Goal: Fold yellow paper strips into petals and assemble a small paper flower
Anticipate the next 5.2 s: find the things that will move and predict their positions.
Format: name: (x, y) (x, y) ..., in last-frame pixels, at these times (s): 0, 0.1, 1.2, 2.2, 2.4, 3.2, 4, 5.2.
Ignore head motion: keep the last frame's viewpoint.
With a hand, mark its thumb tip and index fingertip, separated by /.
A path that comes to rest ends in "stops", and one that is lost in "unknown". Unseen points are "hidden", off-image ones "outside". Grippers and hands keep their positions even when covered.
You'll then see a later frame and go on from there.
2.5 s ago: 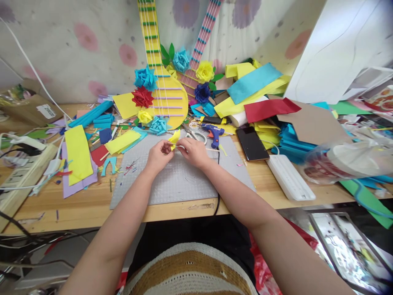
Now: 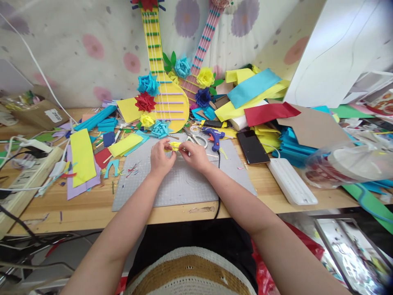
thin wooden stick: (193, 152) (193, 152) (194, 151) (194, 148) (194, 148) (195, 151) (194, 149) (186, 127)
left hand: (172, 152)/(170, 141) (171, 152)/(170, 142) (172, 153)/(174, 146) (170, 153)/(172, 150) (171, 154)/(172, 153) (172, 153)/(173, 153) (172, 151)/(171, 153) (169, 146)/(164, 147)
right hand: (182, 150)/(179, 150) (182, 151)/(178, 151) (180, 151)/(179, 152) (176, 151)/(176, 152) (175, 154)/(175, 153) (177, 153)/(178, 154) (178, 151)/(176, 151) (179, 149)/(178, 149)

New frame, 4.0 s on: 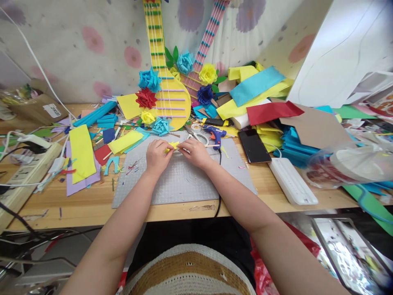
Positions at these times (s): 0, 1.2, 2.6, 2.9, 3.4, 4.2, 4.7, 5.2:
thin wooden stick: (195, 147) (188, 125) (195, 138) (194, 137) (194, 140) (196, 149) stops
left hand: (173, 148)/(172, 150) (170, 144)/(165, 144) (174, 149)/(171, 149) (174, 150)/(172, 150) stops

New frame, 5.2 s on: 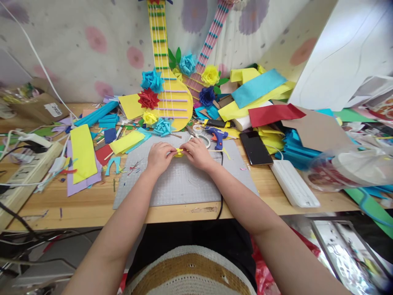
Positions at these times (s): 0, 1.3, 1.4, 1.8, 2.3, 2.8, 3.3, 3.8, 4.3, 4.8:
small yellow paper strip: (179, 152) (179, 154) (179, 153) (177, 149) (180, 144) (176, 147) (177, 144) stops

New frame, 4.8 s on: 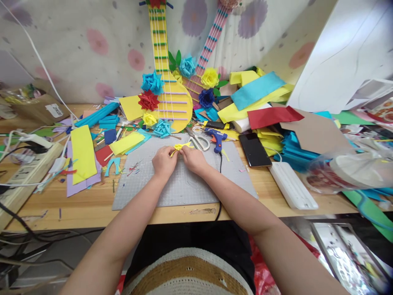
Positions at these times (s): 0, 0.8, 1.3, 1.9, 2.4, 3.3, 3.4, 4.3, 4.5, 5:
right hand: (181, 151)/(182, 152) (180, 152)/(182, 152) (181, 152)/(184, 152) (180, 153)/(181, 153) (180, 152)/(181, 149) (182, 154)/(172, 148) (181, 154)/(172, 148) (181, 154)/(173, 148) (180, 153)/(174, 147) (181, 156)/(174, 151)

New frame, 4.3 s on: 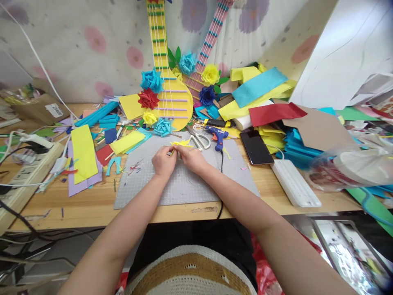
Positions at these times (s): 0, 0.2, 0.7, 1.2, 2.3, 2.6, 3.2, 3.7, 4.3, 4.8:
thin wooden stick: hidden hidden hidden hidden hidden hidden hidden (191, 161) (200, 149) (198, 150)
left hand: (174, 148)/(174, 150) (174, 150)/(175, 152) (174, 150)/(175, 152) (173, 150)/(174, 152) (172, 150)/(173, 151) (174, 149)/(174, 152) (174, 150)/(175, 154) (169, 146)/(170, 145) (168, 153)/(169, 138) (175, 148)/(175, 142)
right hand: (181, 153)/(173, 147) (180, 152)/(174, 146) (181, 154)/(174, 150) (180, 153)/(176, 146) (181, 153)/(174, 148) (181, 153)/(173, 147) (179, 153)/(175, 150) (184, 155)/(180, 148) (189, 147)/(186, 142) (189, 146)/(185, 141)

